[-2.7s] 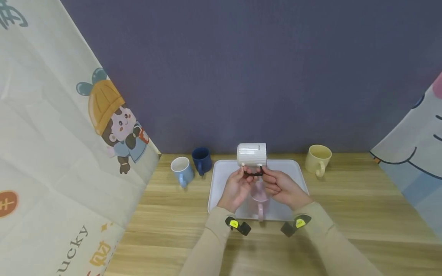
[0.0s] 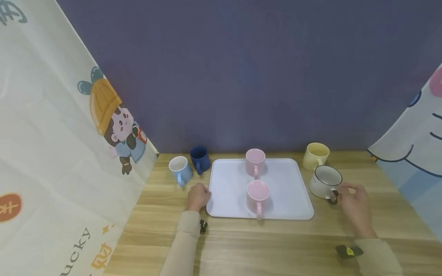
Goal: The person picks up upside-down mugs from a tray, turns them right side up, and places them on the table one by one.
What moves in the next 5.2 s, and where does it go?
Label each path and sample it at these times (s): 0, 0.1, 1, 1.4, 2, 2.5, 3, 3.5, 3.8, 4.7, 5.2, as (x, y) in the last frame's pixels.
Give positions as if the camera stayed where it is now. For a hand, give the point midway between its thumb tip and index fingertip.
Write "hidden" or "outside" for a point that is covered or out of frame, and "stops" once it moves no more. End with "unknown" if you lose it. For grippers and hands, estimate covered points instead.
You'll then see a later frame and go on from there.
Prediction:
pink mug: (256, 163) (256, 163) (256, 163) (257, 165) (259, 165) (261, 165) (265, 158) (267, 151) (268, 149) (266, 147) (271, 146)
right hand: (343, 187) (335, 182) (260, 173) (262, 174) (267, 173) (270, 171) (276, 165) (279, 157) (279, 155) (280, 155) (286, 155)

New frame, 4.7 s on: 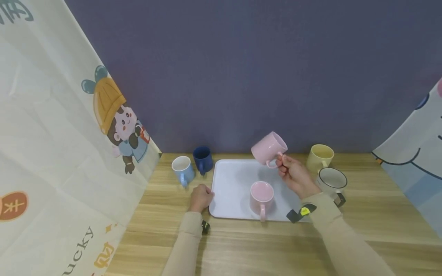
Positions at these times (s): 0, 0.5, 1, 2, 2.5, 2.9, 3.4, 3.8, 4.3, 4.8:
pink mug: (269, 148) (274, 147) (276, 148) (261, 150) (255, 152) (256, 152) (227, 156) (209, 166) (200, 176) (197, 180)
left hand: (213, 195) (213, 195) (213, 195) (255, 166) (253, 168) (252, 167) (227, 170) (210, 177) (200, 186) (198, 191)
right hand: (283, 156) (289, 157) (290, 159) (275, 162) (271, 167) (268, 170) (298, 184) (315, 200) (317, 201) (318, 202)

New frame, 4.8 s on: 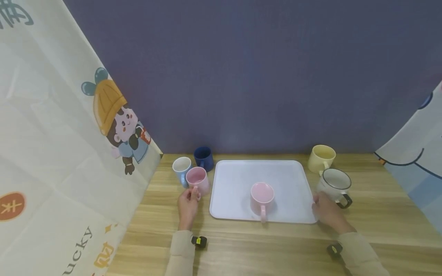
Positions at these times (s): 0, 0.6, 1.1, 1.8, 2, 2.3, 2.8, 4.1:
pink mug: (262, 198) (262, 198) (262, 198) (262, 198) (262, 198) (263, 197) (262, 194) (263, 170)
left hand: (198, 192) (198, 192) (212, 192) (268, 214) (269, 214) (267, 212) (263, 206) (263, 179)

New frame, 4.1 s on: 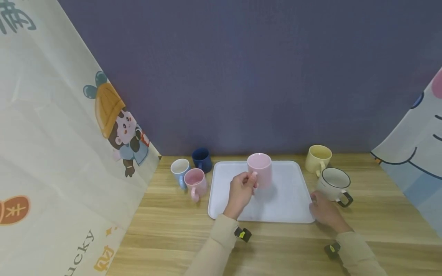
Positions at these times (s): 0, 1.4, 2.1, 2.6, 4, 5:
pink mug: (260, 169) (263, 168) (265, 167) (267, 169) (312, 186) hidden
left hand: (259, 179) (255, 178) (256, 178) (258, 180) (232, 194) unknown
right hand: (316, 201) (315, 199) (277, 184) (277, 184) (322, 202) unknown

